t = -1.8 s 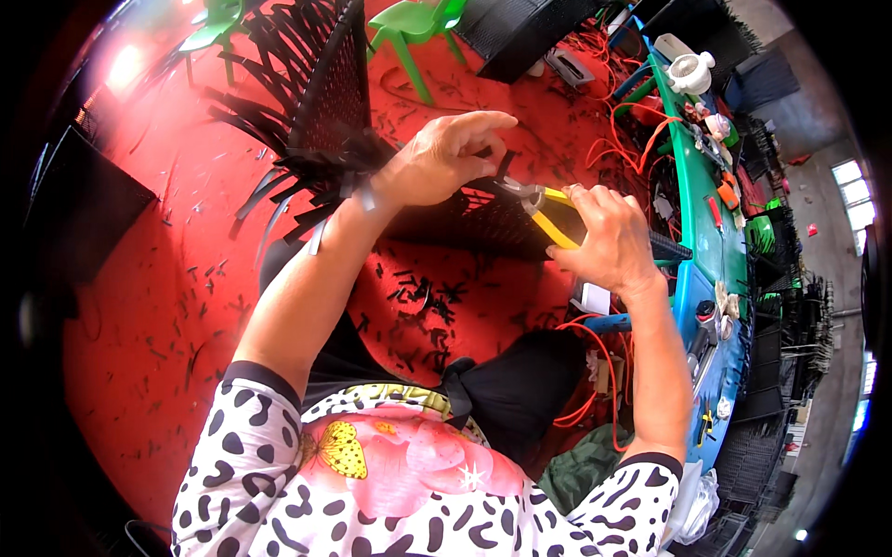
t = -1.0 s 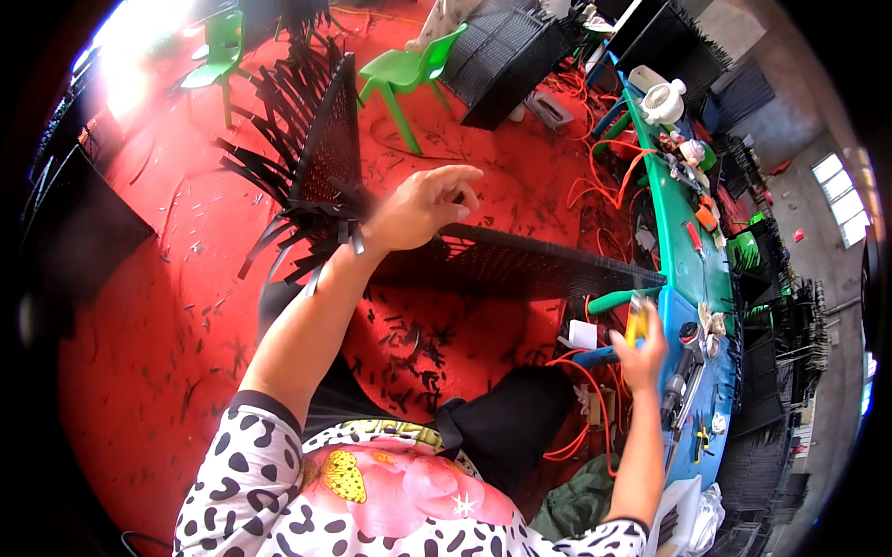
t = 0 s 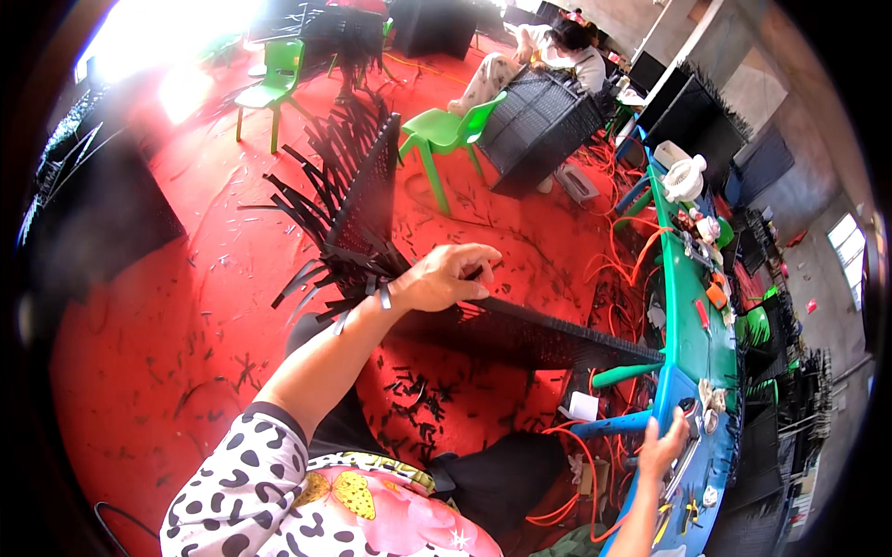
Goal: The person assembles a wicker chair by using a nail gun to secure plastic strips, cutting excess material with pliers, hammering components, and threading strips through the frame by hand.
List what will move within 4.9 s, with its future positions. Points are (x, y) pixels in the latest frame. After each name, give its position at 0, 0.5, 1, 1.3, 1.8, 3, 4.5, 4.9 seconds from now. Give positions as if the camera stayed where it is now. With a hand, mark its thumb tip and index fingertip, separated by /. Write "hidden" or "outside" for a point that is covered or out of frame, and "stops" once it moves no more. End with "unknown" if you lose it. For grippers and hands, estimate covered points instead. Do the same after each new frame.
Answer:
black wicker chair frame: (418, 304) (400, 293) (384, 292) (387, 296) (391, 285) (412, 297) (398, 289) (403, 289)
short black plastic strip: (474, 273) hidden hidden hidden hidden (518, 290) (524, 303) (524, 303)
left hand: (481, 289)/(499, 256) (487, 263)/(503, 232) (482, 245)/(494, 223) (510, 333)/(517, 298) (503, 322)/(522, 288) (509, 297)/(497, 259) (481, 340)/(489, 302) (483, 334)/(491, 303)
right hand: (655, 419)/(679, 407) (523, 301)/(528, 283) (459, 306)/(466, 285) (480, 311)/(485, 291) (502, 296)/(499, 292) (499, 295)/(506, 297) (506, 305)/(511, 305) (506, 306)/(511, 308)

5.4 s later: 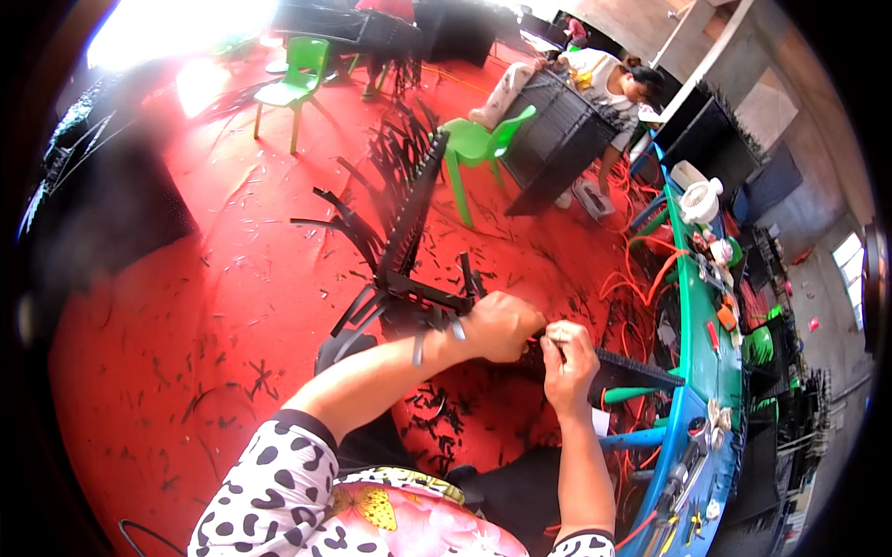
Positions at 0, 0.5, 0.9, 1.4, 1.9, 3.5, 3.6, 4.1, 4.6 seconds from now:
black wicker chair frame: (439, 304) (440, 301) (435, 316) (446, 317) (452, 308) (459, 306) (463, 307) (436, 308) (435, 300)
short black plastic strip: (546, 334) (562, 335) (561, 349) (573, 331) (573, 310) (555, 293) (554, 296) (547, 302) (576, 326)
left hand: (522, 345)/(530, 326) (527, 338)/(528, 324) (522, 347)/(526, 338) (519, 337)/(522, 327) (526, 329)/(530, 321) (531, 328)/(531, 311) (533, 330)/(531, 314) (534, 343)/(527, 330) (532, 337)/(526, 325)
right hand: (545, 335)/(551, 334) (547, 334)/(538, 339) (549, 345)/(539, 356) (568, 327)/(556, 344) (565, 310)/(563, 337) (555, 265)/(567, 290) (551, 261)/(566, 284) (543, 279)/(554, 293) (571, 322)/(567, 338)

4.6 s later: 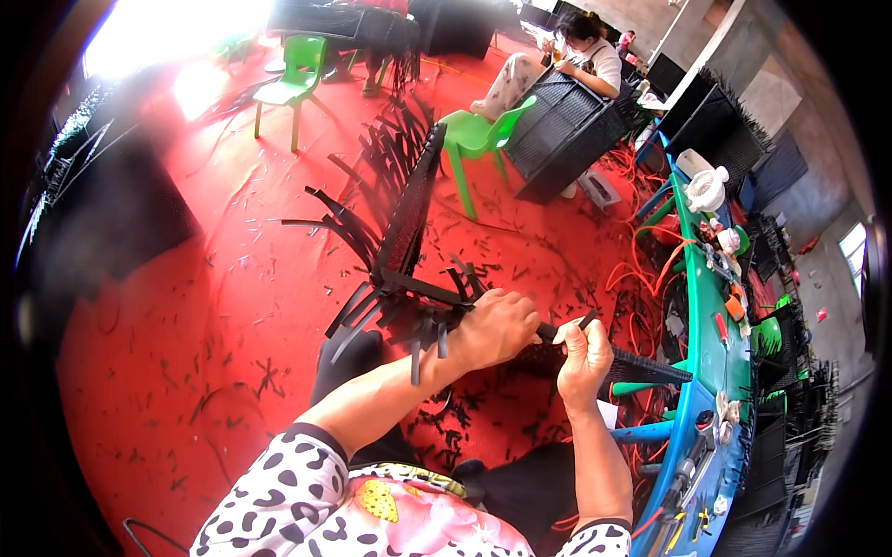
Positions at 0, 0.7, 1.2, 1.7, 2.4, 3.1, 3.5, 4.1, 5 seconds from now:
black wicker chair frame: (432, 299) (429, 312) (431, 311) (436, 313) (450, 313) stops
short black plastic strip: (577, 324) (540, 318) hidden hidden hidden (527, 305) (529, 305) (534, 308) (514, 345)
left hand: (533, 335)/(526, 324) (535, 344)/(527, 331) (528, 343)/(529, 325) (528, 344)/(531, 328) (512, 333)/(533, 323) stops
right hand: (571, 320)/(568, 336) (527, 286)/(541, 296) (521, 303)/(526, 308) (513, 309)/(520, 310) (510, 307)/(517, 304) (538, 303)/(523, 294) (534, 307)/(521, 297) (536, 314)/(522, 304) (509, 350)/(502, 361)

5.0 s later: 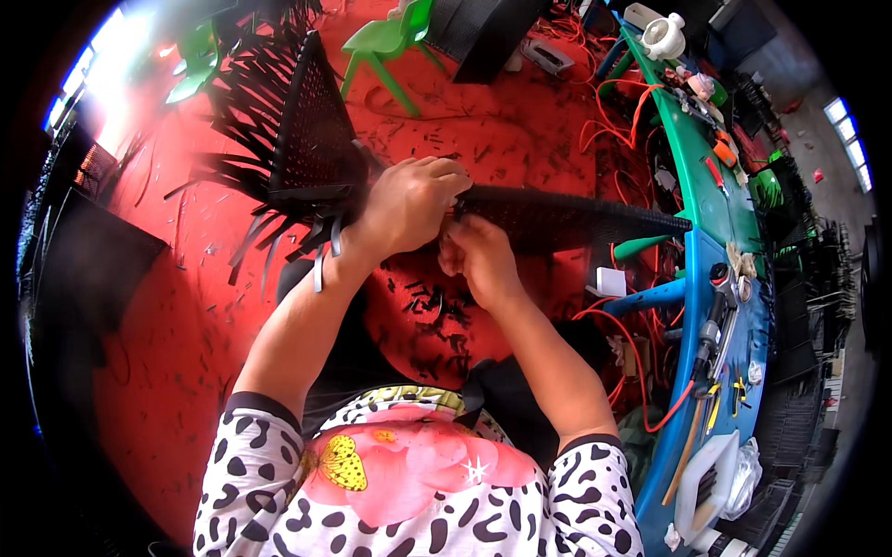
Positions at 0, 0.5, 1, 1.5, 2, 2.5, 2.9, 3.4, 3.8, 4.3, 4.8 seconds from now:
black wicker chair frame: (369, 198) (369, 203) (368, 213) (364, 224) (378, 202) (375, 194) (371, 197) (366, 202) (407, 233) (419, 240) (393, 225)
gray pneumatic nail gun: (718, 313) (718, 313) (718, 313) (718, 313) (718, 313) (718, 313) (718, 313) (718, 313) (718, 313) (722, 303) (737, 300)
short black plastic strip: (457, 212) (471, 234) (468, 236) (468, 222) (463, 198) (450, 189) (457, 188) (457, 189) (434, 182) (442, 186) (450, 191)
left hand: (446, 195)/(462, 177) (446, 197)/(460, 179) (449, 214)/(464, 195) (462, 220)/(463, 213) (462, 202)/(454, 193) (448, 199)/(441, 193) (458, 198)/(438, 193) (459, 204)/(449, 201) (444, 197)/(424, 194) (431, 235)/(422, 237) (453, 206)/(428, 201)
right hand: (453, 218)/(449, 234) (471, 240)/(487, 260) (477, 233)/(486, 254) (470, 220)/(478, 246) (464, 218)/(495, 198) (464, 217)/(491, 201) (454, 219)/(495, 203) (457, 225)/(493, 208) (552, 254)/(573, 232) (700, 300)/(717, 310) (721, 309)/(735, 304)

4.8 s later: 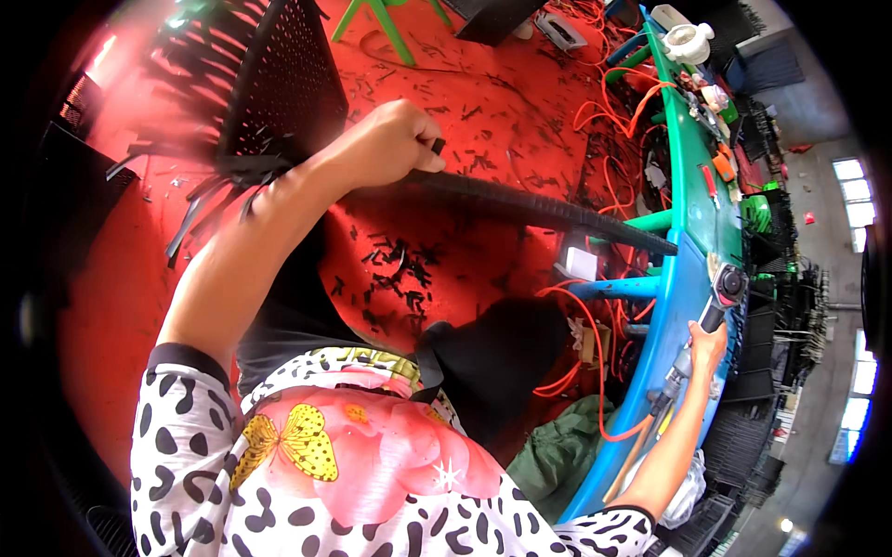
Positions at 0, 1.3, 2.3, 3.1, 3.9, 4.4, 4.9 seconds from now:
black wicker chair frame: (369, 174) (363, 173) (382, 172) (382, 176) (380, 158) (390, 154) (425, 146)
gray pneumatic nail gun: (711, 317) (403, 281) (323, 276) (261, 269) (318, 300) (682, 345) (698, 326)
left hand: (437, 162)/(411, 153) (491, 164)/(476, 154) (504, 163)/(494, 159) (500, 163)/(494, 160) (496, 145)/(484, 147) (462, 121)/(444, 118) (447, 95)/(432, 91)
right hand: (693, 322)/(707, 321) (522, 335)/(525, 321) (511, 331)/(516, 329) (510, 336)/(514, 333) (579, 332)/(580, 327) (684, 334)/(696, 317) (681, 317)/(695, 312)

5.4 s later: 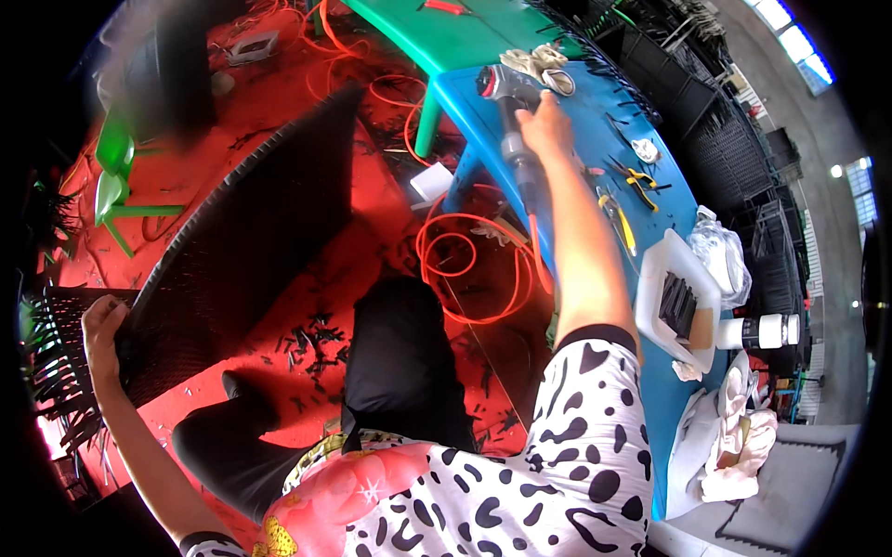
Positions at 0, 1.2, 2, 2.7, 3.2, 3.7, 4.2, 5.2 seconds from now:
black wicker chair frame: (195, 285) (157, 355) (152, 358) (154, 360) (156, 362) (161, 366) (158, 367) (169, 384)
gray pneumatic nail gun: (519, 118) (498, 126) stops
flat metal weaving tool: hidden (646, 162) (213, 400) (202, 407) (200, 405) (213, 394) (214, 384) (243, 430)
short black plastic strip: hidden hidden (135, 281) (138, 286) (141, 285) (147, 292) (143, 298) (161, 314)
left hand: (119, 304)/(117, 317) (138, 287)/(137, 300) (140, 281)/(139, 296) (143, 287)/(143, 299) (146, 287)/(145, 297) (148, 297)/(141, 301) (149, 301)/(140, 299) (167, 327)/(159, 311)
right hand: (523, 109)/(549, 93) (647, 177)/(644, 183) (186, 381)/(170, 376) (182, 389)/(166, 379) (185, 390)/(177, 383) (200, 382)/(202, 376) (201, 374)/(204, 369) (208, 409)/(193, 402)

